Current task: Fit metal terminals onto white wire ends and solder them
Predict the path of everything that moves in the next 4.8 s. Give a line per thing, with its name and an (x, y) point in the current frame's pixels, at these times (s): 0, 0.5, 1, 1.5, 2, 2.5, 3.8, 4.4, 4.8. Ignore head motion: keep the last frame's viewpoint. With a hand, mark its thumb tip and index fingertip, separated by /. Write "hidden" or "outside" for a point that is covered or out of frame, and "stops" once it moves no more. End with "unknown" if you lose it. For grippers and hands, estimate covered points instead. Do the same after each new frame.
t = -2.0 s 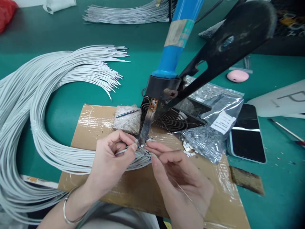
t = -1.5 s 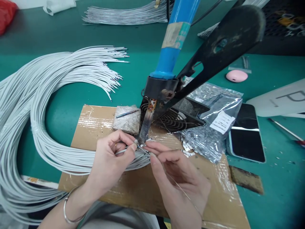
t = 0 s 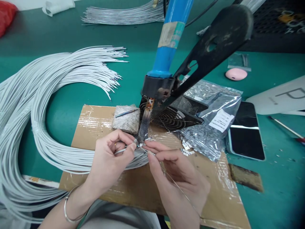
right hand: (149, 153)/(152, 163) (148, 153)/(151, 162) (149, 153)/(151, 161) (149, 153)/(151, 161) (148, 153)/(151, 161) (148, 154)/(150, 160) (148, 153)/(150, 160) (147, 153)/(148, 157) (146, 154)/(148, 159)

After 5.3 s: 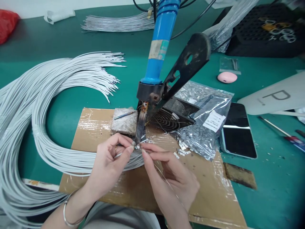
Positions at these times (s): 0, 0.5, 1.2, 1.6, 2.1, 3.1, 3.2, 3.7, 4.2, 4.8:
white wire: (80, 176) (85, 187) (83, 198) (81, 198) (78, 201) stops
white wire: hidden hidden hidden hidden (75, 178) (85, 192) (85, 192) (85, 192) (86, 189) (87, 193)
thin solder wire: (165, 180) (169, 189) (172, 194) (235, 195) (248, 222) (172, 202) (172, 200) (173, 204) (186, 196) (169, 201)
small metal terminal: (138, 146) (141, 166) (142, 173) hidden hidden hidden hidden hidden hidden hidden
left hand: (135, 146)/(131, 153) (137, 165)/(133, 173) (138, 173)/(136, 179) outside (101, 173)/(104, 172) (141, 192)/(138, 199) (143, 194)/(139, 200) (139, 188)/(136, 197) (136, 182)/(138, 192) (140, 184)/(138, 194)
right hand: (145, 154)/(146, 160) (146, 161)/(146, 175) (146, 166)/(147, 180) (255, 182)/(210, 177) (252, 194)/(203, 173) (143, 191)/(143, 190) (142, 190)/(144, 193) (157, 180)/(162, 208) (170, 176)/(163, 189) (145, 185)/(141, 182)

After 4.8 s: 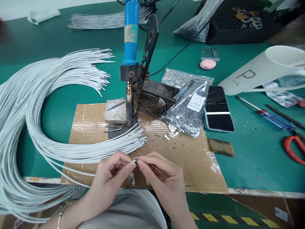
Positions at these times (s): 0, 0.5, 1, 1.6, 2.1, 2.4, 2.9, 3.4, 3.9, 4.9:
white wire: (86, 174) (86, 173) (85, 173) (83, 173) (84, 172) (84, 172) (84, 170) (82, 170) (82, 170) (80, 173)
thin solder wire: (158, 170) (158, 171) (155, 168) (159, 173) (157, 168) (155, 163) (155, 167) (151, 174) (154, 168) (176, 154)
left hand: (134, 162)/(133, 172) (134, 160)/(131, 169) (135, 163)/(129, 171) (132, 160)/(130, 171) (132, 162)/(130, 172) (133, 163)/(130, 174) (128, 158)/(130, 169) (130, 153)/(128, 160) (133, 155)/(127, 162) (130, 160)/(126, 163)
right hand: (138, 162)/(134, 159) (138, 162)/(134, 159) (138, 161)/(134, 161) (137, 164)/(133, 165) (137, 162)/(135, 164) (138, 162)/(138, 167) (135, 158)/(135, 165) (135, 162)/(128, 158) (137, 160)/(132, 159) (159, 146)/(160, 157)

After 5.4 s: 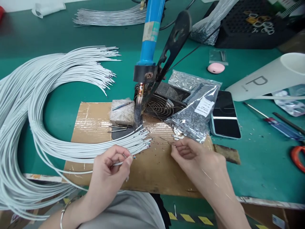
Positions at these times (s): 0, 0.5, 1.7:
thin solder wire: (196, 165) (172, 176) (166, 173)
small metal terminal: (173, 144) (144, 162) (138, 162)
right hand: (174, 146)/(175, 149) (145, 161)/(145, 163) (141, 161)/(139, 162)

